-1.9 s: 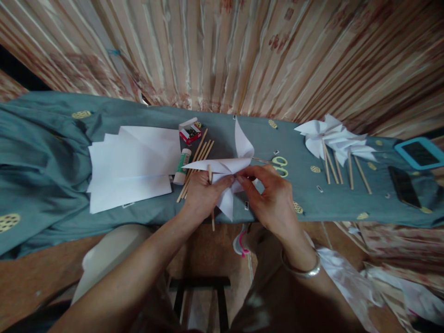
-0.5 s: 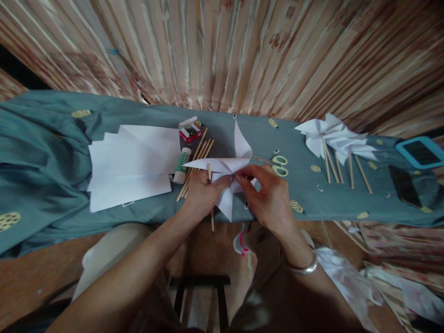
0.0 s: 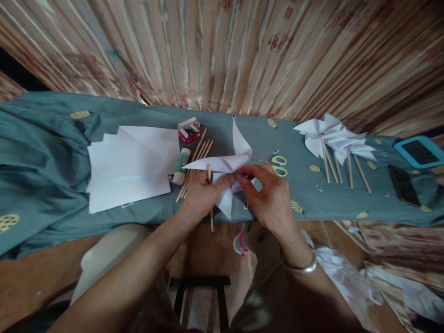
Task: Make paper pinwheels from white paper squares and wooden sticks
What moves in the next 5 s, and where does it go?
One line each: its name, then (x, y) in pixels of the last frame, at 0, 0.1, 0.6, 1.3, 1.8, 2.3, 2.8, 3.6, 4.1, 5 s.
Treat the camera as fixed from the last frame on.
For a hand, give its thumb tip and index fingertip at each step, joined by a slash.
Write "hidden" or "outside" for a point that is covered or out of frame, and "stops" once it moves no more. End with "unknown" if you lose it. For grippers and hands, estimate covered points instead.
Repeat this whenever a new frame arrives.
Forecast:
white paper pinwheel: (232, 171) (232, 171) (231, 171) (234, 172) (235, 173) (234, 174) (236, 175) (270, 160) (259, 180) (237, 241)
wooden stick: (211, 198) (211, 198) (211, 198) (211, 199) (211, 198) (211, 199) (212, 200) (219, 199) (216, 207) (230, 200)
left hand: (236, 177)/(234, 177) (235, 176)/(234, 176) (236, 176)/(233, 175) (236, 177)/(233, 178) (235, 177)/(233, 177) (237, 180)/(235, 176) (238, 181)/(234, 179) (222, 173)/(226, 158) (232, 169)/(235, 167) (241, 179)/(237, 195)
right hand: (242, 176)/(236, 178) (241, 176)/(235, 177) (241, 174)/(245, 163) (239, 177)/(261, 140) (239, 176)/(253, 146) (239, 176)/(248, 151) (239, 179)/(242, 163) (272, 163)/(278, 148) (262, 184)/(268, 159) (260, 242)/(250, 210)

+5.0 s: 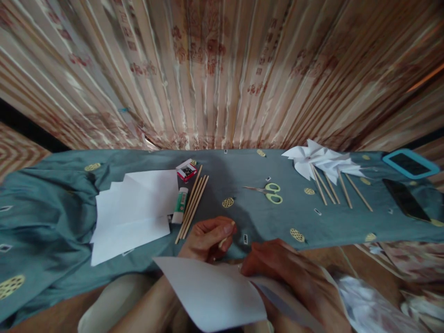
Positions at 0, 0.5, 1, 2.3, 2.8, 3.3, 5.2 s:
white paper pinwheel: (232, 294) (248, 276) (240, 288) hidden (261, 271) (239, 280) (232, 257)
wooden stick: (225, 245) (233, 241) (244, 252) hidden hidden hidden hidden
left hand: (233, 223)/(232, 236) (247, 244)/(246, 245) (248, 254)/(249, 250) unknown
right hand: (257, 292)/(242, 259) (261, 273)/(266, 230) (261, 292)/(244, 252) unknown

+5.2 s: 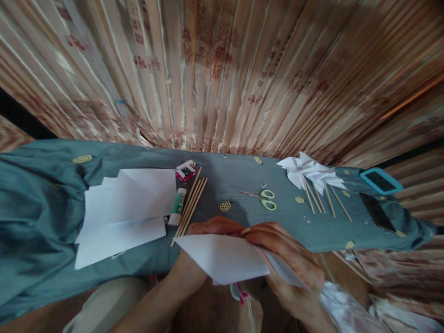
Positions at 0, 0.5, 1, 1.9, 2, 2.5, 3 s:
white paper pinwheel: (239, 260) (247, 253) (241, 215) (240, 204) (240, 204) (239, 205) (244, 217)
right hand: (256, 252)/(247, 242) (253, 245)/(246, 241) (242, 214)/(242, 211) (242, 204)/(241, 203) (241, 205)/(241, 204) (240, 206)/(240, 205) (249, 218)/(244, 215)

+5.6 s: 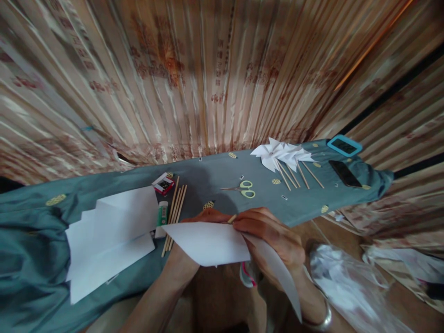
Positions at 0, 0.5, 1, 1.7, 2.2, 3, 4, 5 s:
white paper pinwheel: (229, 246) (222, 248) (226, 225) (218, 209) stops
wooden stick: (230, 220) (212, 230) (195, 239) hidden hidden hidden hidden hidden
right hand: (242, 238)/(233, 230) (242, 234)/(230, 231) (229, 221)/(226, 221) (218, 212)/(220, 209) (216, 212)/(218, 210) stops

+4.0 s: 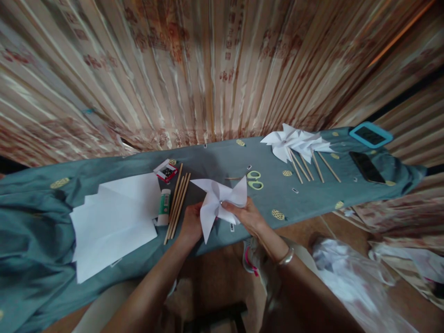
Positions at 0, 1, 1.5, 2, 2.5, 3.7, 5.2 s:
white paper pinwheel: (220, 202) (219, 202) (219, 204) (220, 203) (219, 202) (212, 202) (214, 194)

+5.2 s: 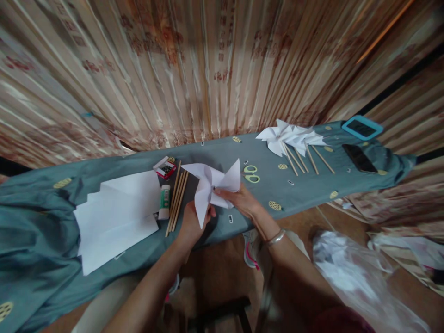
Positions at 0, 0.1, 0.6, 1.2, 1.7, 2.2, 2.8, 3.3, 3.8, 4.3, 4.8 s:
white paper pinwheel: (212, 187) (211, 185) (192, 174) (187, 164) (200, 154) (225, 167) (227, 166) (225, 168) (223, 168) (235, 175) (231, 172)
wooden stick: (200, 229) (199, 230) (198, 216) (198, 205) (208, 195) (222, 211) (221, 210) (219, 210) (217, 207) (225, 213) (221, 210)
left hand: (215, 209)/(212, 218) (213, 200)/(211, 212) (200, 184)/(196, 187) (195, 180)/(194, 182) (210, 194)/(209, 188) (225, 210)/(223, 205) (223, 210)/(224, 208) (220, 208)/(221, 207) (220, 207)/(220, 203) (228, 215)/(228, 213) (224, 212)/(224, 210)
right hand: (215, 191)/(215, 192) (216, 189)/(215, 188) (219, 195)/(220, 201) (195, 219)/(197, 221) (213, 203)/(213, 210) (255, 172)/(255, 145) (244, 191)/(224, 182) (265, 180)/(258, 160) (241, 201)/(227, 207) (259, 183)/(250, 156) (258, 188)/(245, 192)

